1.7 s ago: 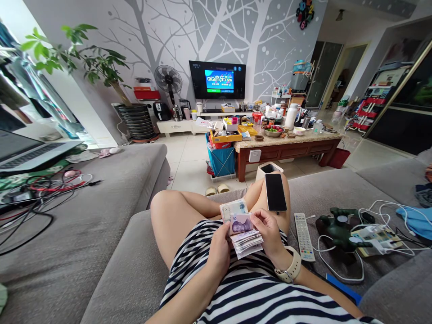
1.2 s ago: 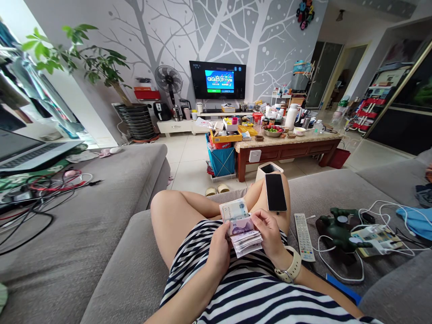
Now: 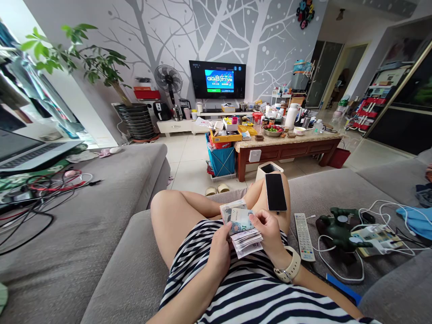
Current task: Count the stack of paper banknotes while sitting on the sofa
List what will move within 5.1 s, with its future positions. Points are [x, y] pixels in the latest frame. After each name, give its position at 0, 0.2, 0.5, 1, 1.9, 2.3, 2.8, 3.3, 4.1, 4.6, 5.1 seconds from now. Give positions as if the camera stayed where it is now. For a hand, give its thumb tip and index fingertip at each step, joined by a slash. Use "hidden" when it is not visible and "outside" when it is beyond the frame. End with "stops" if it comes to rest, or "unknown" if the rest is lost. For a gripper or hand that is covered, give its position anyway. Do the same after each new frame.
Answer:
right hand: [250, 214]/[256, 224] [250, 215]/[255, 225] [250, 217]/[253, 225] [252, 215]/[252, 225] [252, 213]/[254, 220] [253, 213]/[254, 223] [253, 214]/[253, 223] [251, 218]/[251, 222] [252, 222]/[252, 228] [256, 224]/[255, 232] [255, 210]/[254, 204]

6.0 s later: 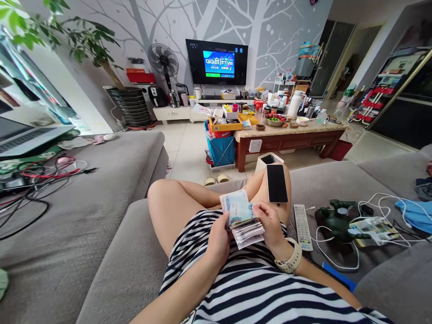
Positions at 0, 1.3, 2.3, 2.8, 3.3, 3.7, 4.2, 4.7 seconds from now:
left hand: [231, 213]/[237, 212] [232, 215]/[237, 216] [232, 215]/[238, 213] [233, 216]/[239, 214] [239, 219]/[242, 213] [233, 215]/[239, 214] [233, 215]/[239, 213] [238, 219]/[240, 215]

